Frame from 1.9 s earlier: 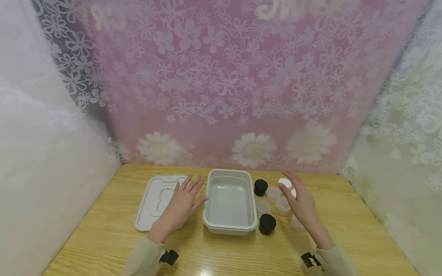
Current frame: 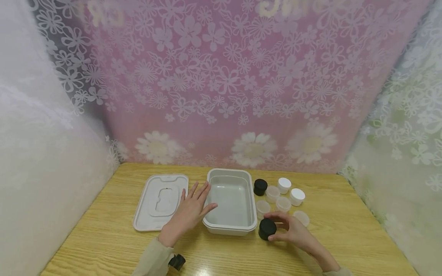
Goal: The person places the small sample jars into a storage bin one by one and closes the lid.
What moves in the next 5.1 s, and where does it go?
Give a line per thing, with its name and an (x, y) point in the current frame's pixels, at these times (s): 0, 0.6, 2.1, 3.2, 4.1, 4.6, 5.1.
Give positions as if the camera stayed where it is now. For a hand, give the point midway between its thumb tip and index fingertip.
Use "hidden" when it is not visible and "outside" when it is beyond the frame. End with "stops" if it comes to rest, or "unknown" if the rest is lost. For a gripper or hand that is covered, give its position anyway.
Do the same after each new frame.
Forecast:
small black jar: (267, 228) (274, 214) (238, 192) (218, 214) (215, 218) stops
right hand: (270, 225) (278, 211) (242, 190) (222, 214) (216, 213) (217, 209) (236, 188)

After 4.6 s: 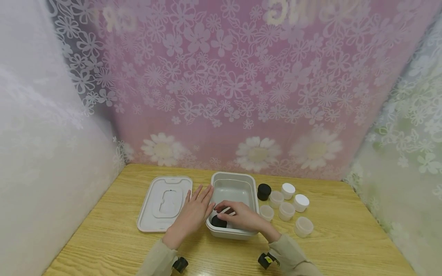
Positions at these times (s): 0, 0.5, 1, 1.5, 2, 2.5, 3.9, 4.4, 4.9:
small translucent jar: (267, 213) (267, 213) (267, 213) (267, 213) (267, 213) (266, 215) (268, 198) (259, 192) (241, 194)
right hand: (221, 212) (240, 191) (260, 188) (270, 196) (269, 204) (269, 212) (271, 195) (262, 190) (243, 193)

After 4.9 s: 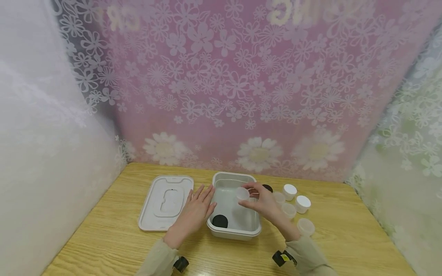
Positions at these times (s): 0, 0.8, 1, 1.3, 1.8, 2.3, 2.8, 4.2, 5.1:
small translucent jar: (242, 195) (229, 205) (228, 207) (225, 209) stops
right hand: (245, 194) (233, 205) (232, 206) (230, 209) (227, 208) (231, 201) (246, 189) (307, 210) (309, 220)

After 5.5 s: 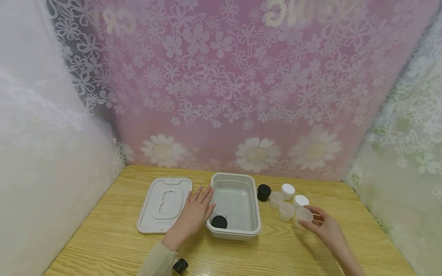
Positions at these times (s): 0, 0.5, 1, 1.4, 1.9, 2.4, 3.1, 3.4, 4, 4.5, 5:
small translucent jar: (304, 217) (296, 207) (281, 201) (272, 197) (261, 191) (247, 189) (236, 190) (236, 191) (230, 198) (224, 199) (224, 199)
right hand: (306, 212) (297, 203) (283, 197) (275, 193) (264, 189) (250, 186) (240, 187) (238, 190) (234, 197) (231, 198) (234, 190)

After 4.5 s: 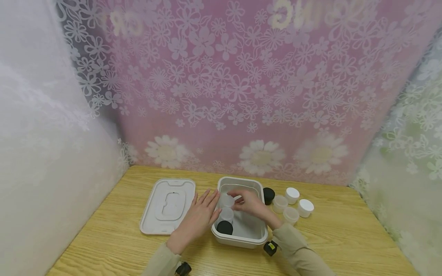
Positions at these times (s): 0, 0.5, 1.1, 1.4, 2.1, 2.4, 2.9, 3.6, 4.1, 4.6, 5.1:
small translucent jar: (291, 215) (291, 215) (291, 215) (291, 215) (291, 215) (291, 216) (293, 212) (284, 202) (269, 193) (254, 188) (243, 187)
right hand: (234, 200) (238, 193) (260, 187) (276, 190) (295, 207) (294, 212) (296, 209) (287, 198) (272, 191) (258, 185) (247, 186)

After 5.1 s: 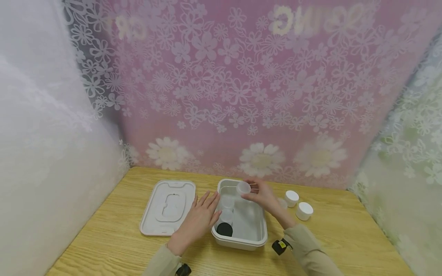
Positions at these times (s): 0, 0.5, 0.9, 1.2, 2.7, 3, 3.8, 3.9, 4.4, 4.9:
small translucent jar: (243, 189) (238, 190) (236, 192) (235, 192) (233, 194) (229, 193) stops
right hand: (247, 187) (242, 189) (240, 191) (239, 191) (239, 192) (238, 193) (243, 188) (246, 186) (269, 185) (284, 195)

